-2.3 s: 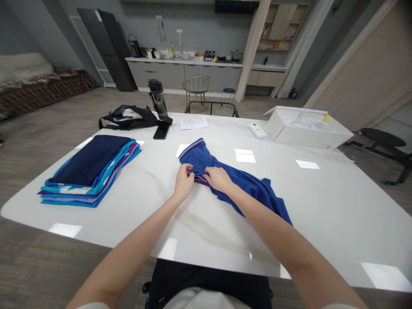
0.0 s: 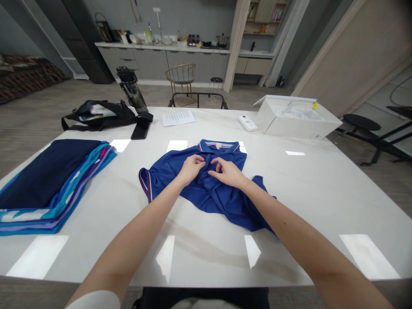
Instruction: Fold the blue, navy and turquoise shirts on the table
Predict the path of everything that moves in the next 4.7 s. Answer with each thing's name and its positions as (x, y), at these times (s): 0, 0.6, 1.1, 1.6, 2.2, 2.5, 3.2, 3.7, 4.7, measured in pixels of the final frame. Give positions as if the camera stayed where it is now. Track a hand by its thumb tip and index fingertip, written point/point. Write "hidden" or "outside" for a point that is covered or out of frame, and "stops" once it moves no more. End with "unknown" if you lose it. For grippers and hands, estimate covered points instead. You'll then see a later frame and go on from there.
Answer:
blue polo shirt with striped trim: (209, 185) (219, 180) (220, 180) (219, 183) (221, 170) (220, 166) (221, 174) (224, 170) (228, 177)
left hand: (207, 164)/(205, 162) (185, 166)/(181, 157) (198, 151)/(198, 145) (201, 135)/(199, 130) (217, 164)/(218, 161) (226, 199)/(223, 194) (193, 196)/(201, 191) (199, 188)/(202, 187) (209, 192)/(212, 179)
right hand: (209, 173)/(209, 165) (290, 155)/(290, 153) (242, 150)/(244, 146) (227, 136)/(233, 139) (224, 160)/(225, 160) (231, 190)/(229, 189) (243, 211)/(243, 198) (268, 192)/(269, 194) (303, 219)/(302, 219)

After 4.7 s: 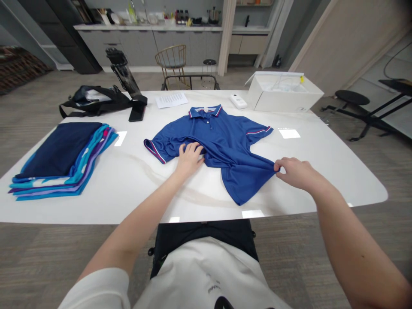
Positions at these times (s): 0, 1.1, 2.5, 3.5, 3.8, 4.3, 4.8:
blue polo shirt with striped trim: (218, 144) (215, 152) (212, 177) (207, 159) (207, 158) (207, 168) (209, 168)
left hand: (202, 158)/(205, 148) (175, 167)/(180, 162) (182, 141)/(183, 134) (177, 103)/(174, 100) (167, 116)/(164, 112) (146, 121)/(144, 122) (177, 127)/(175, 124)
right hand: (278, 171)/(278, 170) (280, 186)/(277, 189) (230, 134)/(229, 135) (215, 102)/(218, 104) (241, 111)/(244, 112) (261, 118)/(261, 120) (257, 123)/(263, 118)

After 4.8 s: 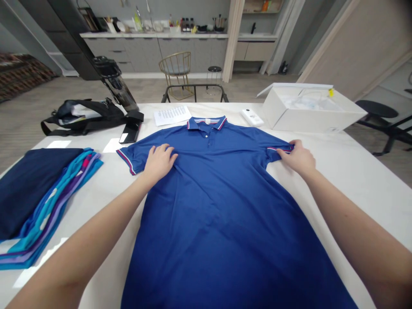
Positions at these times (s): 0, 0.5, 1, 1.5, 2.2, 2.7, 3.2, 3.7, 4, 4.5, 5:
blue polo shirt with striped trim: (218, 210) (220, 218) (221, 215) (219, 214) (215, 212) (216, 216) (221, 217) (222, 218) (223, 230) (221, 225) (215, 215)
left hand: (177, 155)/(176, 149) (190, 174)/(189, 162) (194, 183)/(193, 169) (190, 185)/(188, 169) (194, 205)/(189, 184) (195, 227)/(192, 201) (199, 257)/(200, 227) (196, 263)/(196, 230) outside/(194, 277) (182, 254)/(185, 229) (182, 188)/(179, 172)
right hand: (279, 149)/(286, 142) (302, 165)/(295, 164) (269, 157)/(271, 153) (246, 168)/(246, 160) (235, 200)/(234, 182) (243, 218)/(242, 196) (249, 246)/(247, 218) (257, 249)/(254, 220) (268, 292)/(265, 253) (270, 262)/(261, 235) (248, 183)/(253, 171)

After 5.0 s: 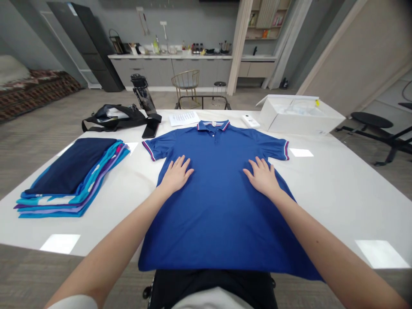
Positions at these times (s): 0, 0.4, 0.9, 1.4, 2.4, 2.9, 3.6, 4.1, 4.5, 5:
blue polo shirt with striped trim: (218, 193) (215, 193) (214, 182) (214, 176) (215, 173) (216, 178) (216, 178) (216, 186) (219, 192) (218, 191)
left hand: (192, 169)/(189, 159) (203, 140)/(199, 131) (206, 132)/(202, 128) (202, 127)/(201, 123) (180, 126)/(179, 127) (166, 132)/(163, 133) (181, 136)/(180, 131) (183, 141)/(178, 134) (196, 161)/(194, 152) (197, 174)/(196, 162)
right hand: (244, 169)/(250, 161) (222, 137)/(226, 133) (219, 131)/(221, 126) (222, 125)/(222, 124) (249, 127)/(250, 128) (269, 135)/(271, 137) (256, 135)/(259, 135) (257, 137)/(262, 135) (246, 156)/(250, 150) (243, 173)/(245, 162)

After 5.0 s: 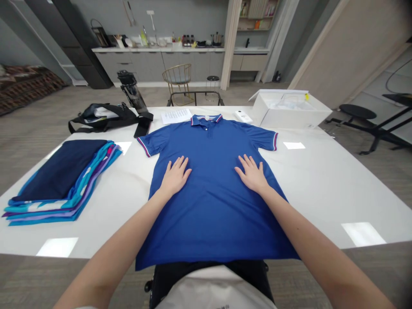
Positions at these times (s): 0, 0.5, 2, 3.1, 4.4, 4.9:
blue polo shirt with striped trim: (212, 187) (213, 184) (214, 187) (218, 175) (216, 167) (208, 173)
left hand: (191, 171)/(190, 160) (198, 211)/(200, 192) (187, 257)/(195, 251) (234, 139)/(233, 134) (227, 117)/(223, 121) (215, 139)/(213, 142)
right hand: (236, 168)/(238, 158) (230, 204)/(233, 187) (260, 258)/(256, 246) (250, 142)/(251, 142) (223, 114)/(222, 116) (229, 126)/(229, 126)

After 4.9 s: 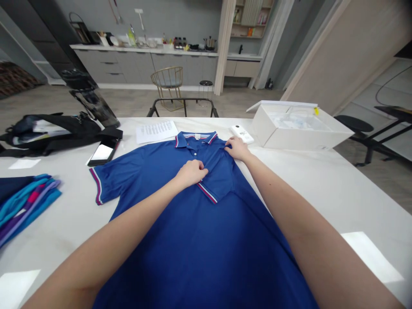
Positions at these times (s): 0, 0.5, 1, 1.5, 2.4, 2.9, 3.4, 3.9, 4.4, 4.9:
blue polo shirt with striped trim: (196, 219) (192, 218) (189, 217) (188, 236) (179, 274) (174, 277) outside (157, 304) outside outside
left hand: (206, 170)/(203, 173) (202, 149)/(195, 150) (185, 146)/(181, 141) (197, 178)/(201, 173) (215, 237)/(224, 228) (237, 279)/(239, 266) outside outside outside outside
right hand: (225, 148)/(225, 146) (228, 138)/(231, 139) (224, 140)/(226, 138) (215, 172)/(217, 169) (228, 259)/(235, 247) outside outside outside outside outside

